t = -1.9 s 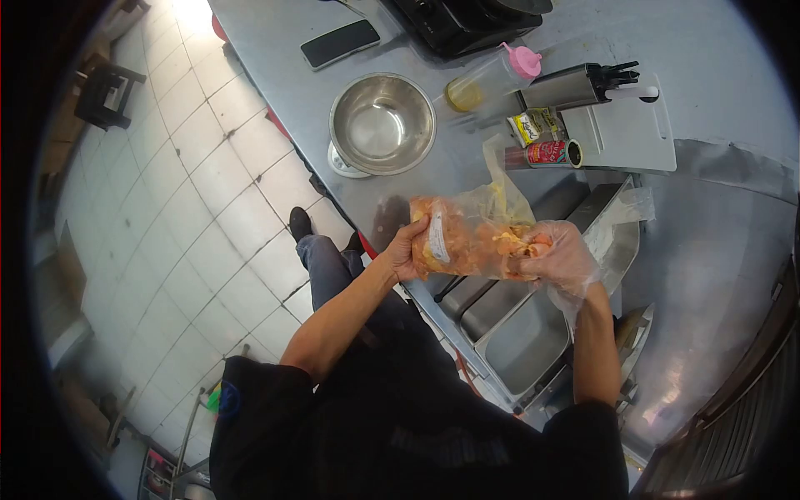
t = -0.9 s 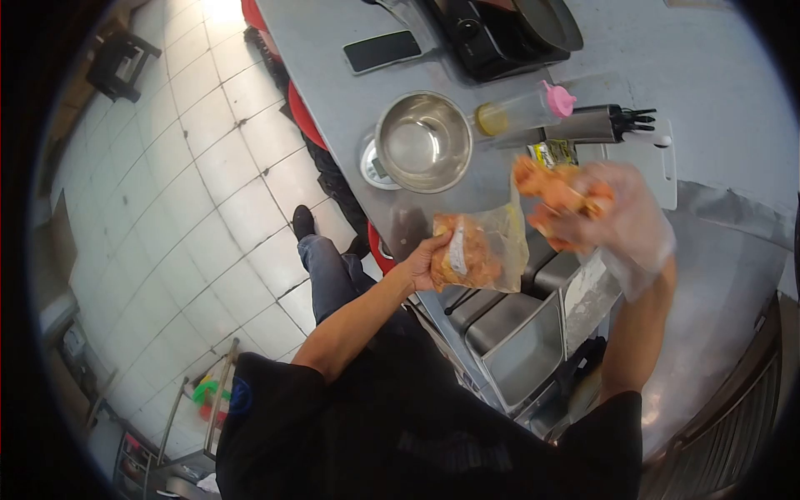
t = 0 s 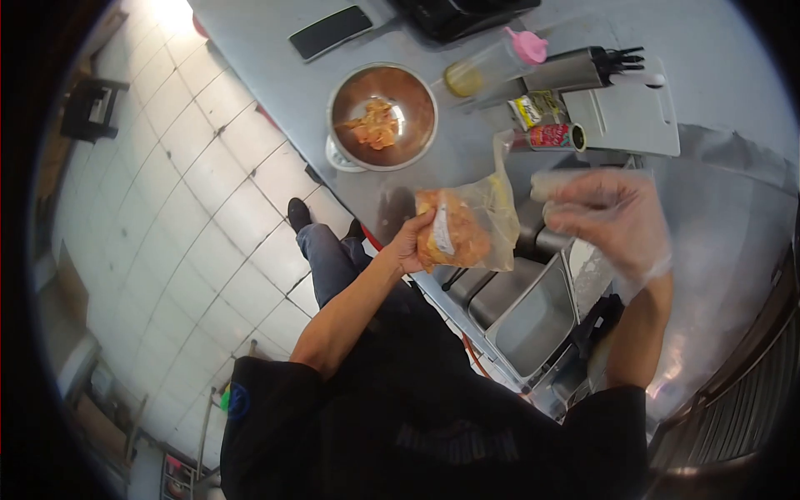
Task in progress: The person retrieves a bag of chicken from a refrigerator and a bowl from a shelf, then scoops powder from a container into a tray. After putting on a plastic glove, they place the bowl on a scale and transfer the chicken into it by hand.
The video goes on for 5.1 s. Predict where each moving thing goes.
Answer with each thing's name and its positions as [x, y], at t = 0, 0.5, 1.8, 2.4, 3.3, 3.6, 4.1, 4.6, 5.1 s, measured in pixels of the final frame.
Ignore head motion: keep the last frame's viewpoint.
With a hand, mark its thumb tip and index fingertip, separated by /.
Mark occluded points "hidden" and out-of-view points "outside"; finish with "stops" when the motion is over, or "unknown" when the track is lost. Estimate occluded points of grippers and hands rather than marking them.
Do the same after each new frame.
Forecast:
clear plastic bag of chicken with white label: [462, 229] [474, 233] [480, 223] [474, 221] [479, 229] [483, 230] [487, 233] [490, 222] [474, 220]
handful of raw chicken pieces: hidden hidden [530, 234] [571, 192] hidden hidden hidden hidden hidden
left hand: [430, 207]/[459, 212] [459, 212]/[473, 214] [447, 191]/[472, 198] [444, 194]/[472, 199] [450, 202]/[476, 209] [458, 202]/[480, 207] [462, 205]/[487, 213] [470, 195]/[487, 201] [465, 202]/[478, 207]
right hand: [558, 218]/[554, 194] [500, 252]/[491, 239] [532, 246]/[530, 234] [582, 220]/[578, 190] [525, 181]/[516, 142] [446, 131]/[429, 98] [531, 183]/[503, 126] [509, 235]/[508, 224] [486, 242]/[489, 231]

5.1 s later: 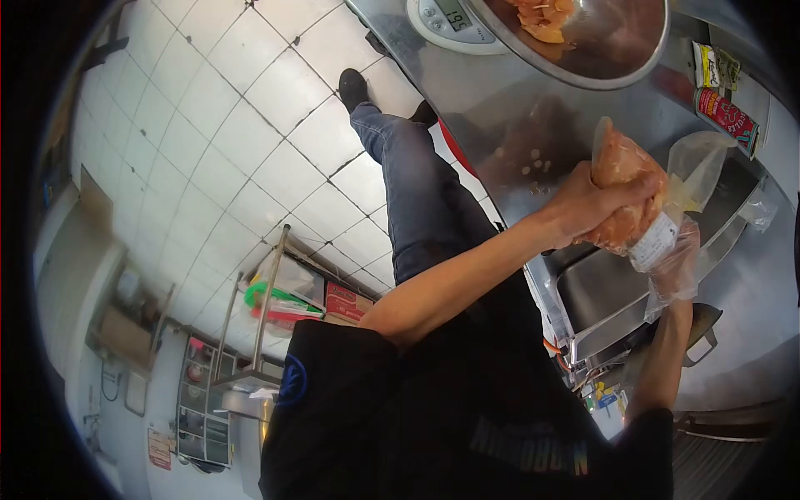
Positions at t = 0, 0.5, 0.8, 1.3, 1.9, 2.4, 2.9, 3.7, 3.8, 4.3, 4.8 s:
clear plastic bag of chicken with white label: [640, 206] [667, 211] [652, 179] [610, 197] [668, 195] [640, 214] [642, 229] [642, 222] [652, 225] stops
handful of raw chicken pieces: hidden [687, 268] [748, 295] outside hidden hidden hidden hidden hidden hidden hidden
left hand: [648, 182]/[642, 180] [661, 168]/[664, 174] [636, 118]/[652, 142] [623, 148]/[637, 160] [644, 135]/[661, 158] [655, 187]/[650, 184] [647, 184]/[651, 194] [654, 180]/[656, 189] [661, 175]/[667, 191] [660, 181]/[662, 198] [633, 161]/[651, 174]
right hand: [632, 233]/[637, 215] [683, 248]/[690, 244] [748, 302]/[749, 281] outside [712, 270]/[720, 250] [640, 245]/[652, 220] [645, 266]/[660, 249] [651, 250]/[658, 244] [667, 266]/[666, 259] [639, 262]/[646, 249] [697, 306]/[704, 285]

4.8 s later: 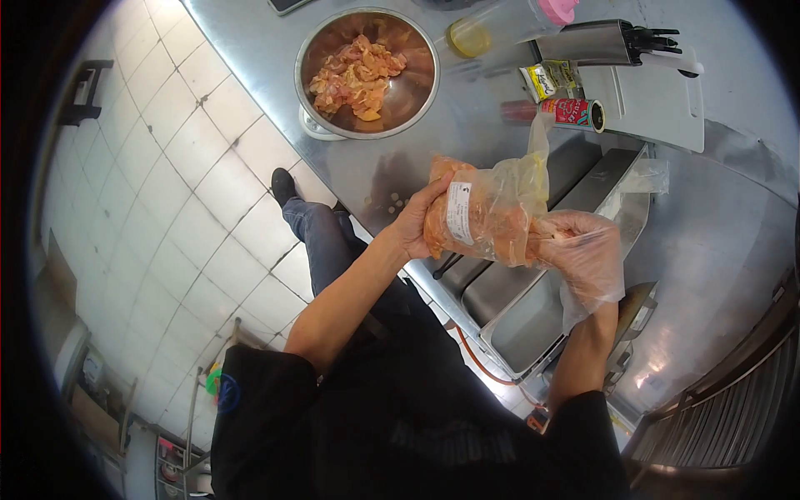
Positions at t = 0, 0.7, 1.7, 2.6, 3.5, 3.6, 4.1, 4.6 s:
handful of raw chicken pieces: [522, 235] [585, 197] hidden hidden hidden hidden hidden hidden
handful of raw chicken pieces: hidden hidden hidden hidden [514, 232] [518, 228] [585, 197] hidden
right hand: [527, 236]/[534, 223] [586, 225]/[595, 195] [570, 201]/[573, 178] [497, 220]/[503, 207] [497, 233]/[503, 225] [513, 236]/[520, 232] [563, 215]/[582, 194] [375, 86]/[379, 50]

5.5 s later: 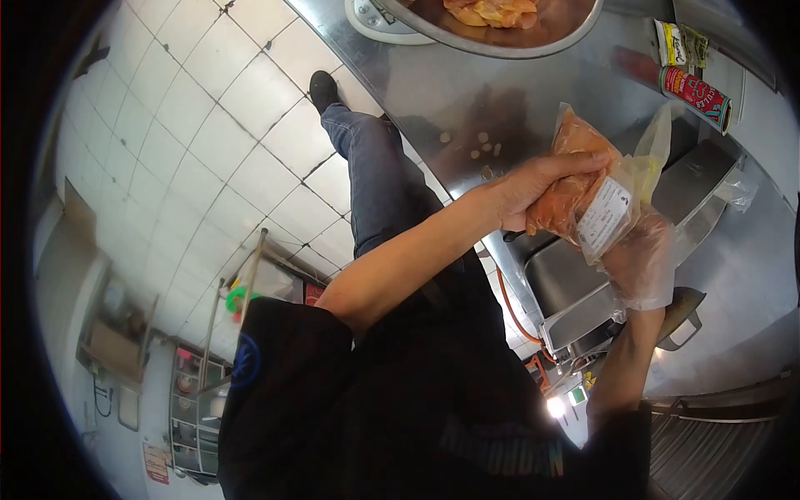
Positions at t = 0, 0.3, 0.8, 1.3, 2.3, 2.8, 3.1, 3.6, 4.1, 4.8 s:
clear plastic bag of chicken with white label: [592, 194] [608, 198] [616, 197] [603, 193] [600, 198] [593, 193] [612, 188] [585, 206] [574, 203] [605, 199]
left hand: [599, 151]/[612, 177] [599, 140]/[614, 167] [588, 131]/[611, 159] [577, 133]/[605, 156] [596, 152]/[611, 177] [600, 153]/[608, 172] [595, 138]/[612, 164] [601, 165]/[614, 191] [601, 159]/[613, 185] [599, 151]/[612, 177]
right hand: [589, 227]/[600, 200] [616, 233]/[625, 222] [640, 260]/[649, 244] unknown

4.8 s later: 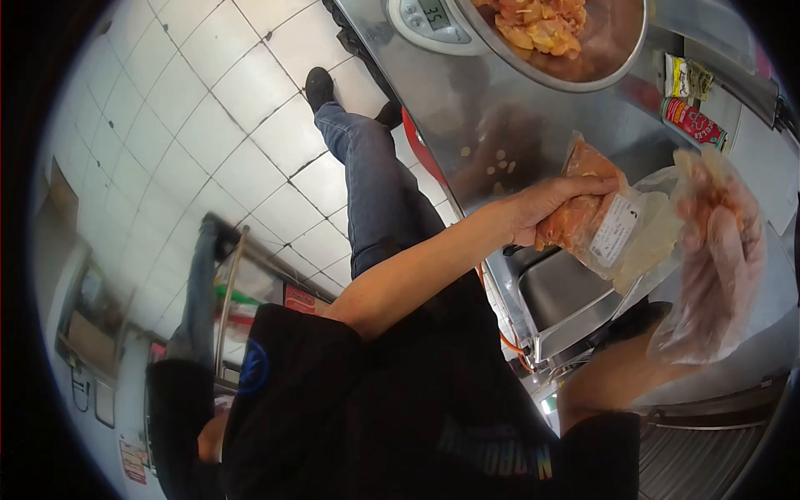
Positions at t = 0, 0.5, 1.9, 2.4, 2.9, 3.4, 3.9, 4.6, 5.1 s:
clear plastic bag of chicken with white label: [610, 222] [608, 227] [586, 206] [577, 224] [605, 218] [610, 221] [605, 217] [602, 214] [596, 217]
small clump of raw chicken: [712, 207] [699, 244] hidden hidden hidden hidden hidden hidden hidden
strip of raw chicken: hidden hidden hidden hidden outside [725, 57] hidden hidden hidden
left hand: [611, 179]/[617, 202] [609, 182]/[614, 206] [577, 150]/[605, 178] [592, 178]/[610, 199] [601, 169]/[619, 194] [600, 170]/[617, 198] [601, 166]/[617, 195] [596, 165]/[614, 190] [597, 170]/[613, 197]
right hand: [724, 221]/[719, 176] [702, 258]/[704, 223] [706, 251]/[737, 198] outside outside [757, 148]/[737, 106] [688, 57]/[673, 29] outside outside

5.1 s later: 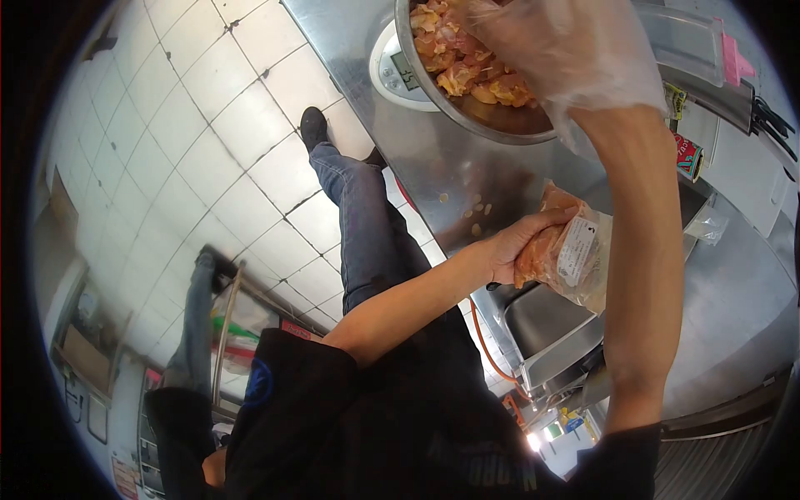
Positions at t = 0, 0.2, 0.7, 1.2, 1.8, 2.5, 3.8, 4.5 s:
clear plastic bag of chicken with white label: [569, 250] [568, 251] [575, 250] [583, 250] [575, 253] [590, 250] [580, 251] [578, 251]
right hand: outside outside outside [599, 32]/[599, 14] outside [673, 54]/[663, 17] [569, 97]/[582, 29] [562, 100]/[563, 39]

